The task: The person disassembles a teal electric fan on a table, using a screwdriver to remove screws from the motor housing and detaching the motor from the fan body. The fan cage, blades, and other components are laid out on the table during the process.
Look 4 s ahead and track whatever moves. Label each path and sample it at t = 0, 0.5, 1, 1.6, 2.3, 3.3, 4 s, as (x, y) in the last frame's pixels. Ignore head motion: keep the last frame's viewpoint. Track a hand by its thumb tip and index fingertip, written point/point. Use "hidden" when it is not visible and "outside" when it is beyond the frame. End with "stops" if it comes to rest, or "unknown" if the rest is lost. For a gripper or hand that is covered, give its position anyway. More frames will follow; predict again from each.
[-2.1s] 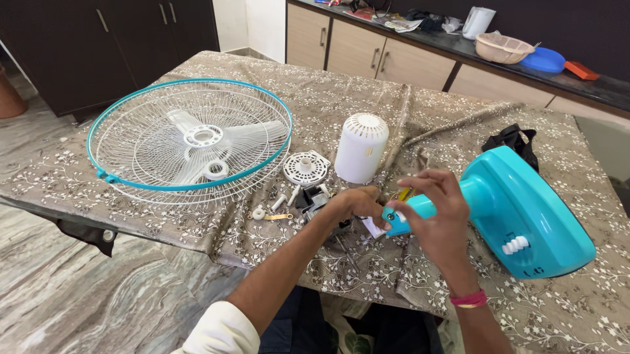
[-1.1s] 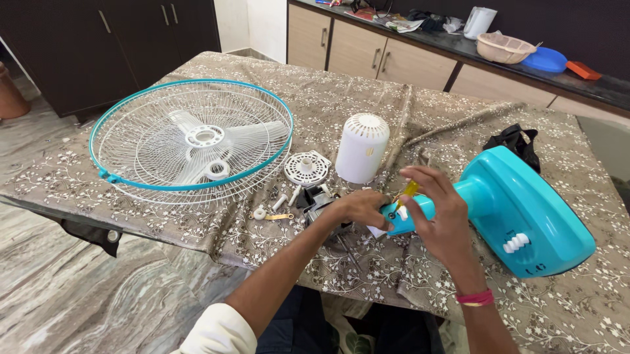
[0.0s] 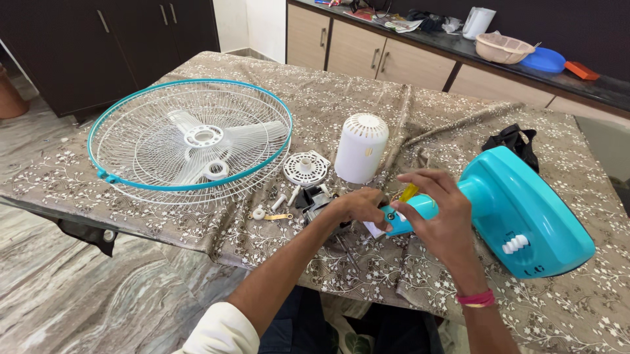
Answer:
right hand: (399, 202)/(403, 176) (409, 195)/(407, 172) (411, 196)/(405, 170) (408, 195)/(406, 177) (398, 200)/(401, 179) (397, 199)/(400, 175) (402, 198)/(406, 171)

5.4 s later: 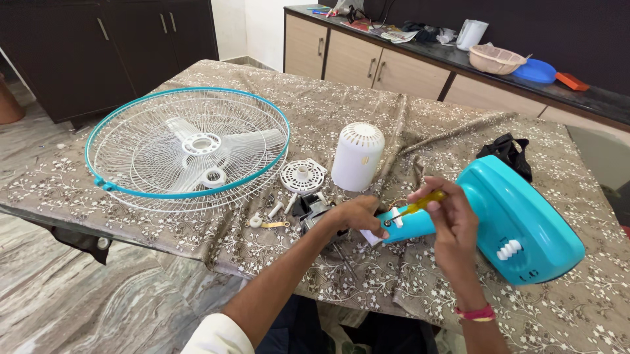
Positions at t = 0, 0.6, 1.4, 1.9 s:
yellow-handled screwdriver: (414, 206) (438, 282) (423, 266) (423, 266)
left hand: (382, 240)/(377, 228) (386, 219)/(385, 210) (381, 228)/(382, 207) (393, 227)/(383, 210)
right hand: (427, 203)/(425, 182) (421, 236)/(418, 236) (426, 224)/(430, 229) (427, 224)/(431, 230)

